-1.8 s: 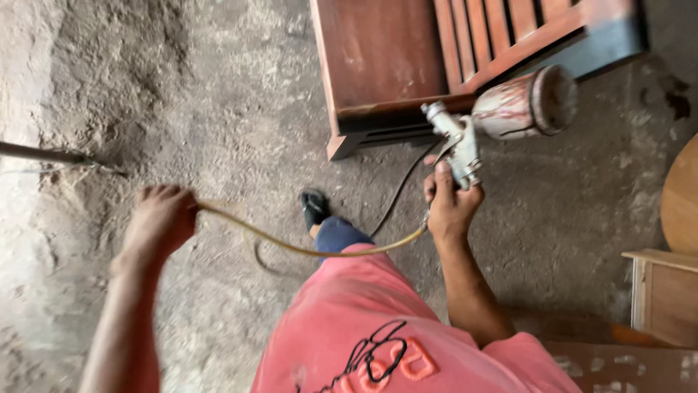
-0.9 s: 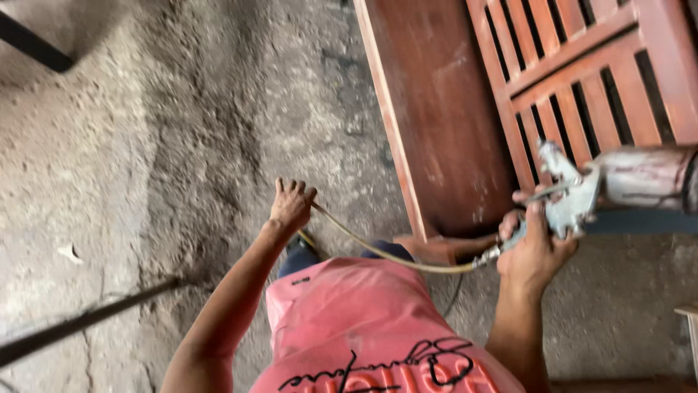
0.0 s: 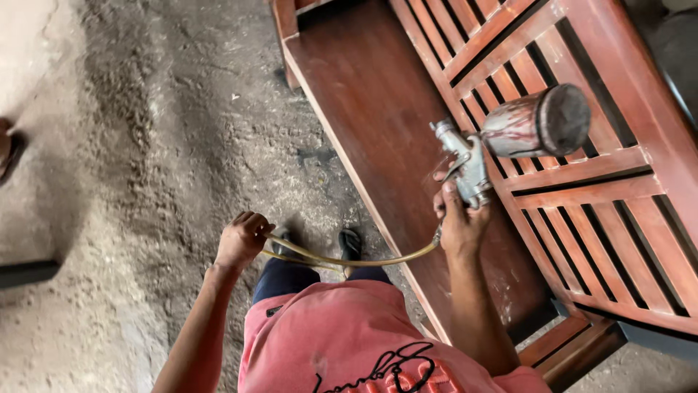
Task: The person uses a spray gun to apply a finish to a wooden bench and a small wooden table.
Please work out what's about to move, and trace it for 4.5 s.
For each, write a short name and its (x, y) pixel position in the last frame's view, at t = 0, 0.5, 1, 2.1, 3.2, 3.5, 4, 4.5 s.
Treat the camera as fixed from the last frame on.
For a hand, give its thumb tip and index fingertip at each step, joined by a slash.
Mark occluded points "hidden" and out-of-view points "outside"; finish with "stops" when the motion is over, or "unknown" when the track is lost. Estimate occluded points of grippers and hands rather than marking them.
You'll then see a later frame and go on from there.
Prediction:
metal spray gun with paint cup: (478, 147) (403, 80) outside outside outside outside outside outside
yellow air hose: (333, 261) (305, 184) (339, 97) (345, 93) (348, 65) (347, 42) (344, 62) (337, 78)
left hand: (273, 229)/(266, 229) (272, 179)/(271, 177) (313, 106)/(313, 103) (327, 100)/(325, 96) (324, 70)/(324, 66) (324, 49)/(323, 44) (324, 66)/(322, 62) (322, 77)/(319, 73)
right hand: (449, 183)/(454, 171) (385, 102)/(383, 102) (395, 5)/(396, 13) (387, 6)/(395, 14) outside outside outside (388, 9)/(396, 21)

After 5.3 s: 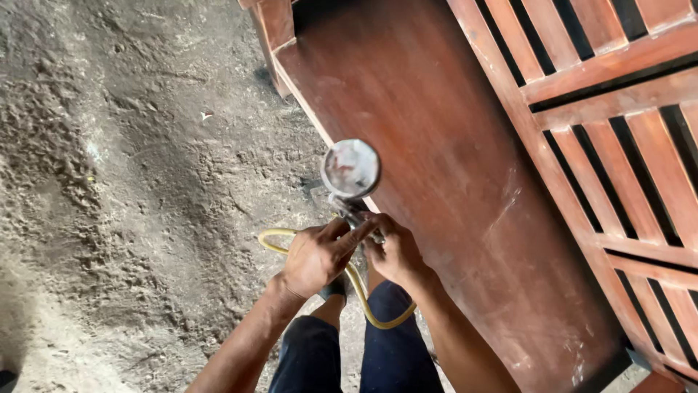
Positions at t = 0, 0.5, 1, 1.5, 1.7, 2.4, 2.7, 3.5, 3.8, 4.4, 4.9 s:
metal spray gun with paint cup: (347, 194) (336, 181) (316, 116) (322, 111) (339, 111) (339, 105) (346, 99) (349, 96) (354, 86) (352, 91) (339, 92)
yellow air hose: (360, 293) (306, 306) (308, 271) (323, 249) (327, 247) (346, 234) (348, 231) (351, 224) (351, 223) (350, 224) (330, 241)
left hand: (353, 248)/(372, 218) (297, 263)/(288, 250) (286, 282)/(292, 279) (305, 259)/(306, 255) (313, 256)/(312, 250) (336, 243)/(334, 233) (337, 240)/(335, 231) (344, 233)/(341, 222) (344, 232)/(342, 221) (341, 234)/(337, 223) (308, 257)/(308, 247)
right hand: (368, 237)/(367, 214) (336, 218)/(339, 205) (315, 156)/(330, 132) (327, 146)/(341, 125) (341, 150)/(354, 117) (345, 137)/(358, 117) (349, 133)/(362, 111) (354, 127)/(367, 108) (358, 120)/(371, 100) (357, 125)/(367, 100) (343, 135)/(351, 101)

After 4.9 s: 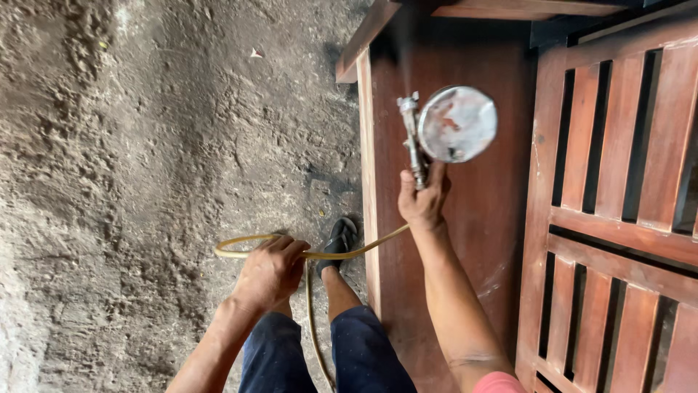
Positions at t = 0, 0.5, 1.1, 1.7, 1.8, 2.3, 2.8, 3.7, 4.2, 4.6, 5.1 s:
metal spray gun with paint cup: (425, 131) (449, 116) (520, 78) (619, 65) (634, 65) (578, 76) (439, 148) (581, 123) (558, 82) (492, 89) (556, 87)
yellow air hose: (329, 255) (318, 256) (348, 244) (405, 225) (408, 219) (385, 204) (428, 257) (410, 228) (400, 184) (385, 197) (399, 194)
left hand: (301, 259)/(305, 249) (280, 251)/(287, 237) (311, 240)/(318, 225) (376, 224)/(383, 213) (381, 218)/(388, 206) (364, 190)/(367, 181) (427, 220)/(441, 194) (402, 225)/(398, 213) (378, 169)/(379, 163) (368, 178)/(370, 170) (379, 181)/(379, 174)
right hand: (407, 171)/(427, 144) (427, 165)/(428, 148) (496, 120)/(485, 125) (598, 92)/(576, 101) (615, 87)/(596, 97) (563, 108)/(535, 113) (435, 193)/(439, 174) (556, 148)/(542, 143) (550, 109)/(524, 111) (485, 130)/(471, 130) (543, 124)/(522, 124)

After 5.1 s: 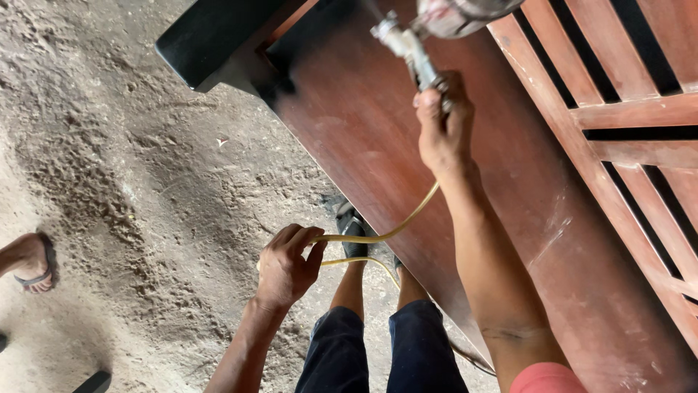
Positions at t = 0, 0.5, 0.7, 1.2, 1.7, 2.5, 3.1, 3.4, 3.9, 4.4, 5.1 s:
metal spray gun with paint cup: (419, 39) (518, 9) (461, 18) (425, 46) (456, 36) (363, 79) (357, 67) (357, 82) (371, 70) (354, 64) (438, 40)
yellow air hose: (351, 238) (356, 225) (353, 234) (358, 246) (351, 232) (337, 256) (344, 252) (343, 253) (346, 247) (349, 236) (353, 220)
left hand: (323, 241)/(320, 235) (324, 236)/(322, 228) (322, 239)/(320, 231) (328, 252)/(328, 247) (324, 239)/(322, 231) (300, 239)/(299, 234) (311, 237)/(311, 231) (314, 240)/(312, 232) (321, 244)/(319, 234) (323, 238)/(321, 229) (325, 229)/(327, 223)
right hand: (425, 99)/(423, 93) (517, 13)/(499, 20) (468, 57)/(454, 53) (431, 90)/(431, 96) (440, 26)/(437, 55) (373, 91)/(361, 116) (375, 76)/(357, 106) (367, 93)/(358, 119) (369, 109)/(369, 111) (360, 100)/(362, 104) (428, 26)/(421, 40)

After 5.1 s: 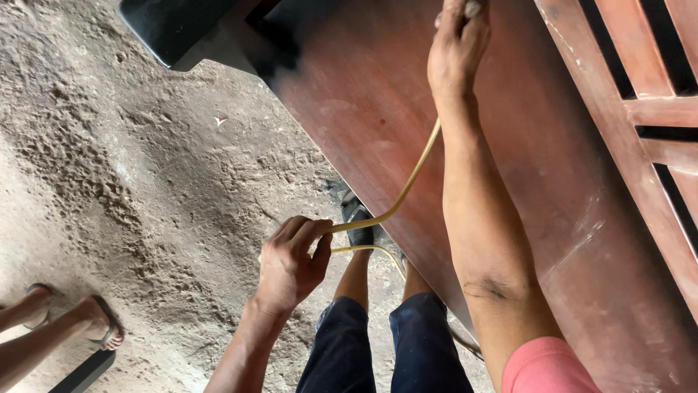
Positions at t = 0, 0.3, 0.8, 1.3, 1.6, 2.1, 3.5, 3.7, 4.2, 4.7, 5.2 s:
metal spray gun with paint cup: (472, 8) (396, 22) (378, 34) outside (385, 27) (391, 22) outside outside outside (414, 21) outside
yellow air hose: (360, 224) (348, 237) (345, 237) (348, 207) (346, 220) (351, 216) (354, 215) (359, 207) (364, 211) (370, 236) (372, 230)
left hand: (327, 233)/(329, 227) (314, 239)/(314, 231) (313, 235)/(314, 227) (322, 212)/(315, 202) (322, 217)/(314, 203) (320, 212)/(318, 204) (318, 210)/(315, 199) (322, 207)/(319, 197) (326, 210)/(324, 198) (337, 237)/(334, 230) (335, 233)/(333, 228)
right hand: outside/(451, 6) (401, 53)/(397, 62) (381, 81)/(383, 85) (465, 0)/(451, 10) (394, 75)/(392, 77) (405, 70)/(402, 72) (425, 16)/(423, 24) outside outside/(463, 15) (417, 66)/(423, 67) (459, 22)/(445, 37)

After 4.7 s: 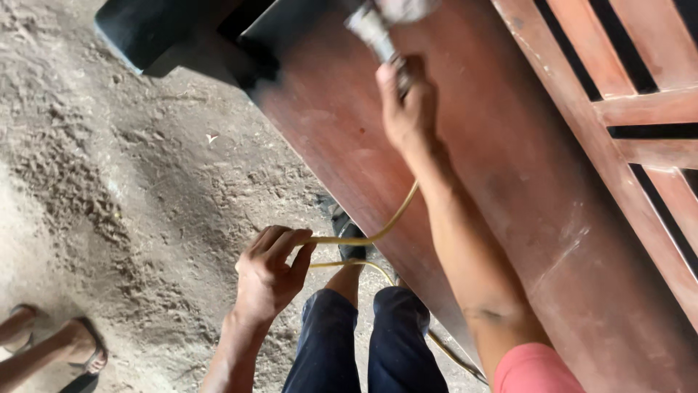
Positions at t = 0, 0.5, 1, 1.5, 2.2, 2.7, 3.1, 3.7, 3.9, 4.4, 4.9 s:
metal spray gun with paint cup: (380, 31) (420, 11) (375, 36) (355, 58) (360, 160) (341, 293) outside outside outside outside outside
yellow air hose: (345, 240) (346, 234) (331, 246) (325, 272) (325, 348) (251, 382) outside outside outside outside outside
left hand: (311, 242)/(307, 234) (309, 237)/(306, 232) (299, 254)/(290, 245) (281, 266)/(277, 251) (288, 343)/(290, 339) (213, 340)/(214, 342) (167, 368)/(176, 360) outside outside outside outside
right hand: (384, 72)/(393, 75) (425, 33)/(415, 48) (392, 89)/(369, 75) (379, 77)/(350, 99) (384, 226)/(355, 193) (312, 333)/(314, 319) outside outside outside outside outside

